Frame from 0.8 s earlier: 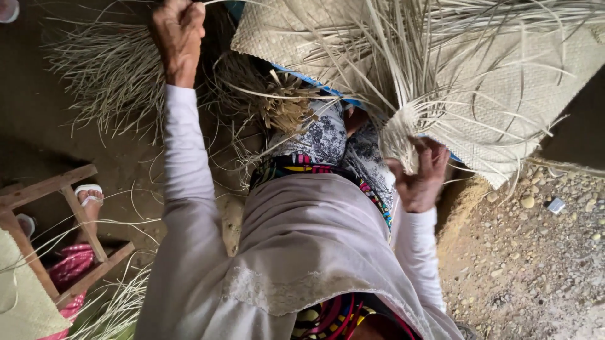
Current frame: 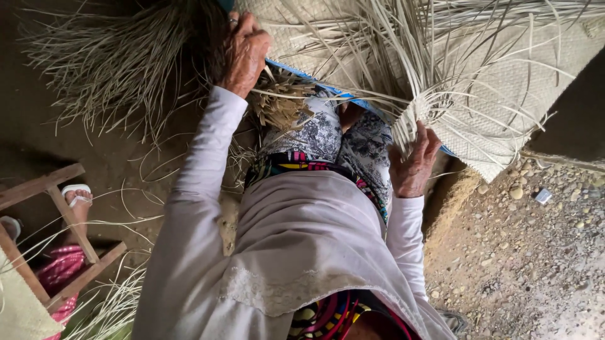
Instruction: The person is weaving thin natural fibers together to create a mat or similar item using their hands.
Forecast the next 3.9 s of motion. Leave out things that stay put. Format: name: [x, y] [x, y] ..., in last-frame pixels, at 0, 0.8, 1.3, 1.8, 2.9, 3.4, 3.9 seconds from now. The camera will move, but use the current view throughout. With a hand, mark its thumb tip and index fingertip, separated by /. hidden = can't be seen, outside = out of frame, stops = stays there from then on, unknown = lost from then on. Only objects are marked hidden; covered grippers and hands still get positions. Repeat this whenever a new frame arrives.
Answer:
small bunch of pale fiber strands: hidden hidden hidden [296, 4] [252, 22] [223, 64] [257, 93]
left hand: [264, 44]/[257, 49] [351, 105]/[345, 91] outside outside outside outside outside/[50, 1]
right hand: [389, 145]/[420, 123] [342, 117]/[333, 115] [344, 135]/[337, 128] [339, 135]/[332, 127] [328, 127]/[323, 123] [290, 98]/[304, 42] [286, 127]/[287, 89]

